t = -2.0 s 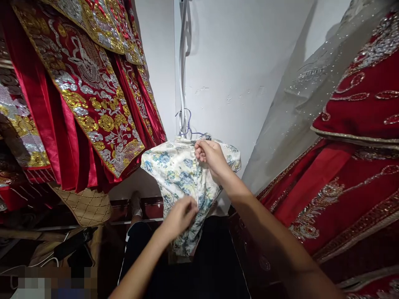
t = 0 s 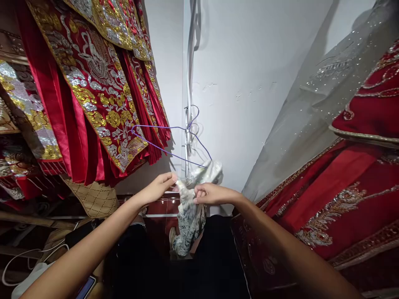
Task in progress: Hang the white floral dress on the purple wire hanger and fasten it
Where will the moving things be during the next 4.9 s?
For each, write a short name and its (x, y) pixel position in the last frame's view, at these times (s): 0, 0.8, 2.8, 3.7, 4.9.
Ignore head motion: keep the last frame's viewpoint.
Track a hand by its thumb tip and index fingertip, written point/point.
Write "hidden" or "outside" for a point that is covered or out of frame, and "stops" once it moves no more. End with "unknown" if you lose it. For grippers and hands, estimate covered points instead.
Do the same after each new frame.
white floral dress: (192, 206) (190, 202) (198, 186) (161, 233) (193, 190)
purple wire hanger: (177, 140) (177, 140) (193, 133) (181, 176) (187, 137)
left hand: (181, 181)/(178, 187) (180, 191)/(180, 193) (165, 144)/(166, 140) (171, 193)/(183, 190) (174, 170)/(171, 167)
right hand: (195, 203)/(195, 200) (194, 158)/(191, 151) unknown

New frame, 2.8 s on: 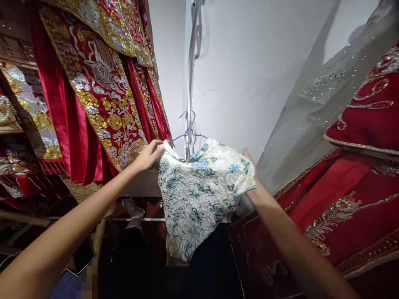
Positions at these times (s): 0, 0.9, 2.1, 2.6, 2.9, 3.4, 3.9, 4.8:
white floral dress: (195, 191) (154, 238) (190, 195) (172, 183) (169, 187) (186, 187) (182, 194) (189, 189)
purple wire hanger: (190, 138) (175, 181) (182, 143) stops
left hand: (163, 148)/(165, 144) (166, 197)/(179, 195) (172, 175)/(169, 171) (175, 197)/(173, 188) (184, 213)/(187, 198) (190, 208)/(191, 208) (184, 177)/(187, 169) (160, 177)/(158, 179)

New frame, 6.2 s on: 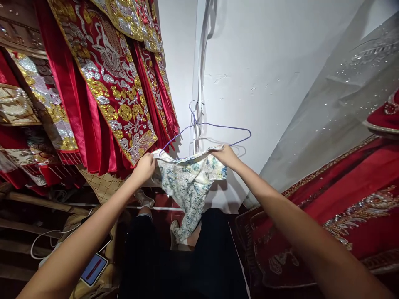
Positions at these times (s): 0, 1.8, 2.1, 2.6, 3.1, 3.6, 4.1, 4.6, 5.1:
white floral dress: (190, 184) (196, 178) (197, 172) (169, 229) (189, 180) (187, 182) (191, 180) (196, 182) (188, 185)
purple wire hanger: (203, 135) (195, 126) (177, 122) (182, 172) (209, 124) (200, 134) stops
left hand: (156, 159)/(157, 164) (168, 132)/(164, 138) (170, 130)/(166, 135) (211, 146)/(215, 159) (161, 166)/(172, 167) (176, 186)/(172, 182) (181, 190)/(183, 187) (199, 201)/(201, 199) (193, 170)/(195, 158)
right hand: (210, 154)/(209, 153) (246, 138)/(224, 141) (254, 118)/(221, 131) (190, 179)/(197, 151) (225, 153)/(237, 130) (213, 194)/(209, 189) (207, 192)/(208, 204) (199, 193)/(199, 202) (201, 138)/(201, 145)

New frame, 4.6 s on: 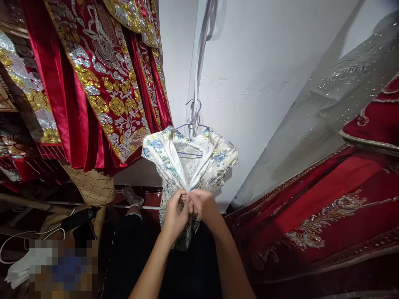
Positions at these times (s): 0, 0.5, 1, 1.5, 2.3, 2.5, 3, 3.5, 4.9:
white floral dress: (187, 181) (179, 184) (184, 177) (202, 181) (187, 202) (176, 197) (194, 184) (187, 188) hidden
purple wire hanger: (192, 135) (192, 135) (192, 135) (192, 135) (192, 135) (192, 135) (192, 135) (214, 135) hidden
left hand: (189, 199)/(191, 198) (185, 168)/(187, 157) (142, 119)/(146, 123) (180, 170)/(178, 174) (176, 193)/(166, 199) (156, 188)/(147, 191) (160, 162)/(159, 163) (174, 134)/(179, 134) unknown
right hand: (190, 192)/(189, 201) (194, 137)/(193, 144) (186, 165)/(187, 172) (201, 191)/(202, 202) (197, 161)/(196, 147) (204, 163)/(199, 158) (223, 162)/(222, 161) (223, 163)/(222, 146) (210, 152)/(213, 135)

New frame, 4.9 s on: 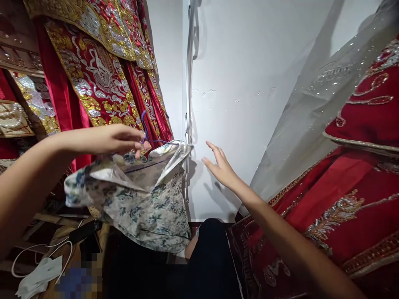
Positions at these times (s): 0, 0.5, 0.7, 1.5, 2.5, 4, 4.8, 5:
white floral dress: hidden (176, 190) (193, 193) (185, 194) (186, 186) (185, 194) (190, 194) (192, 193)
purple wire hanger: hidden (175, 130) (188, 138) (184, 136) stops
right hand: (203, 160)/(205, 144) (225, 134)/(222, 139) (243, 142)/(237, 147) (229, 166)/(227, 164) (185, 214)/(188, 217) (190, 152)/(188, 153) (195, 148)/(193, 149) (201, 144)/(198, 145)

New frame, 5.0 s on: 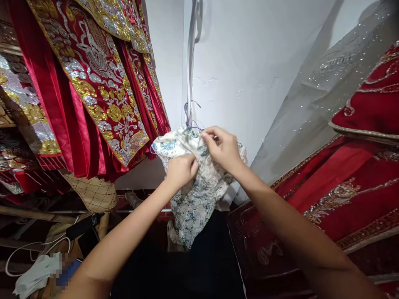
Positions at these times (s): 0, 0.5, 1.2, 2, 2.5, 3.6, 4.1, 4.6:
white floral dress: (196, 184) (201, 180) (197, 188) (191, 200) (187, 196) (193, 181) (195, 176) (186, 182)
purple wire hanger: (188, 126) (194, 143) (189, 138) (189, 138) (189, 138) (198, 135) (189, 128) (186, 127)
left hand: (196, 165)/(193, 171) (182, 146)/(170, 132) unknown
right hand: (206, 134)/(203, 135) (258, 148)/(253, 154) (192, 176)/(188, 184) (191, 164)/(185, 168) (203, 148)/(196, 141) (231, 151)/(239, 128) unknown

